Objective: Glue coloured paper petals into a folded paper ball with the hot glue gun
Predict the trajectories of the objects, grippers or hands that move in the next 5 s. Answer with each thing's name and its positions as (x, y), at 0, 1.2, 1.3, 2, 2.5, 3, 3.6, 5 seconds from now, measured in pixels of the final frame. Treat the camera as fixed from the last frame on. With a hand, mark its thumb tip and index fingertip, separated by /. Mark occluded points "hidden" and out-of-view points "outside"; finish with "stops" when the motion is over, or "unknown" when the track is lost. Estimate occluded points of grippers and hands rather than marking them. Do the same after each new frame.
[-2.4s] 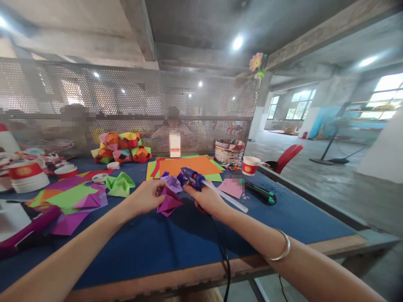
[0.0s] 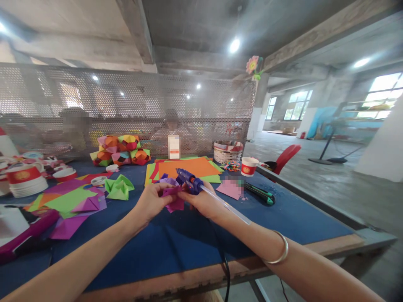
blue hot glue gun: (190, 182) (192, 182) (192, 182) (196, 178) (195, 179) (196, 177) (197, 178) (189, 183)
magenta folded paper petal: (174, 198) (175, 195) (175, 196) (174, 198) (177, 200) (177, 199) (178, 202) (178, 205)
right hand: (177, 193)/(182, 190) (181, 194)/(184, 190) (181, 193)/(184, 190) (178, 187)/(184, 189) (181, 190)/(181, 186) (183, 190)/(180, 186) (183, 187)/(184, 190) (181, 194)/(186, 191)

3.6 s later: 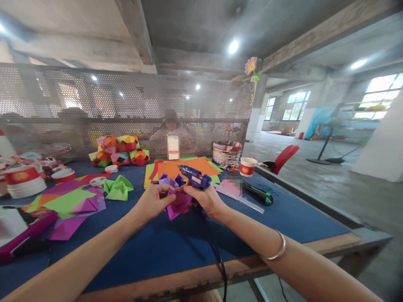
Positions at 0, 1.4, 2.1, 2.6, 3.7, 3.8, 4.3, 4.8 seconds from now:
blue hot glue gun: (196, 179) (188, 184) (192, 181) (192, 179) (195, 179) (192, 182) (195, 178) (192, 181)
magenta folded paper petal: (178, 202) (177, 205) (179, 202) (174, 197) (170, 193) (166, 191) (163, 188) (162, 187)
left hand: (180, 198)/(181, 199) (174, 198)/(178, 199) (177, 194)/(179, 195) (180, 195)/(179, 199) (172, 189)/(174, 192) (169, 187)/(170, 189) (166, 185)/(167, 186) (167, 184)/(167, 185)

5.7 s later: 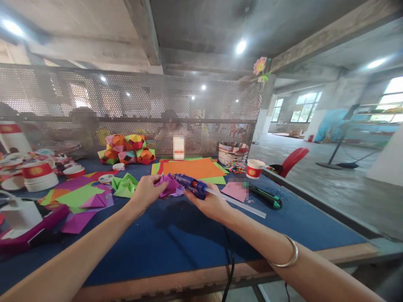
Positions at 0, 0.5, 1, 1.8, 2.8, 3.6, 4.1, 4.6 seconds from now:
blue hot glue gun: (193, 186) (191, 188) (191, 188) (192, 187) (204, 176) (197, 181) stops
magenta folded paper petal: (167, 186) (167, 187) (168, 187) (167, 186) (175, 194) (177, 200) stops
left hand: (170, 183)/(170, 186) (170, 182)/(171, 186) (171, 182)/(172, 185) (170, 182)/(170, 185) (181, 190)/(177, 195) (183, 197)/(181, 201) (183, 198)/(180, 204) (182, 200)/(180, 204)
right hand: (185, 191)/(187, 194) (185, 193)/(188, 197) (186, 192)/(189, 198) (185, 192)/(190, 199) (191, 179)/(191, 186) (180, 193)/(186, 193) (181, 195)/(187, 195) (180, 195)/(187, 197)

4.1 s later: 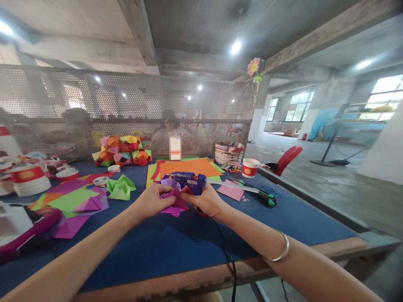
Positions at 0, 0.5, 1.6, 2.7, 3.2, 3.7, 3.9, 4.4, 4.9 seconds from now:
left hand: (179, 199)/(176, 205) (178, 201)/(176, 205) (176, 194)/(175, 201) (174, 186)/(174, 191) (176, 188)/(178, 187) (175, 189)/(179, 189) (173, 185)/(175, 187) (182, 196)/(182, 194) (183, 190)/(181, 192)
right hand: (177, 196)/(183, 195) (175, 196)/(183, 198) (182, 194)/(186, 197) (179, 186)/(181, 192) (180, 189)/(184, 193) (177, 192)/(181, 193) (177, 192)/(182, 195) (181, 192)/(183, 194) (178, 190)/(184, 192)

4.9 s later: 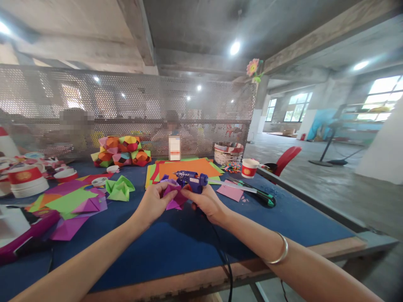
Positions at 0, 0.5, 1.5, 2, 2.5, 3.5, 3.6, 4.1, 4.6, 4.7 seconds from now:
blue hot glue gun: (193, 180) (193, 180) (193, 181) (192, 181) (191, 187) (190, 189) (190, 188) (190, 188) (197, 179) (197, 180)
magenta folded paper petal: (176, 197) (177, 196) (177, 196) (176, 196) (163, 188) (164, 189) (164, 189) (162, 187) (170, 193) (173, 196)
left hand: (182, 191)/(180, 192) (184, 191)/(180, 193) (183, 194)/(178, 196) (183, 195)/(180, 194) (169, 183)/(164, 186) (169, 185)/(166, 186) (170, 185)/(166, 186) (168, 182)/(164, 184) (177, 189)/(174, 188) (180, 192)/(177, 191)
right hand: (178, 190)/(183, 193) (179, 190)/(183, 192) (176, 195)/(181, 192) (177, 192)/(180, 191) (180, 192)/(180, 193) (180, 193)/(178, 193) (180, 193)/(179, 194) (180, 193)/(179, 195) (185, 183)/(185, 186) (183, 184)/(185, 188)

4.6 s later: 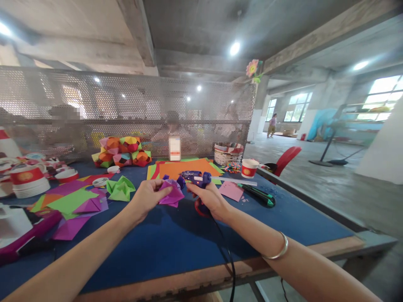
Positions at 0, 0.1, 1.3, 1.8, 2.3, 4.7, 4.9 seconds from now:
blue hot glue gun: (197, 180) (197, 180) (190, 185) (188, 187) (190, 185) hidden (194, 180)
magenta folded paper petal: (170, 193) (173, 196) (175, 203) (176, 202) (176, 201) (178, 199) (179, 199)
left hand: (178, 189)/(175, 188) (180, 192)/(177, 191) (181, 198)/(179, 202) unknown
right hand: (185, 183)/(185, 186) (183, 184)/(185, 188) (177, 195)/(183, 196) (179, 193)/(178, 194) (179, 190)/(178, 189) unknown

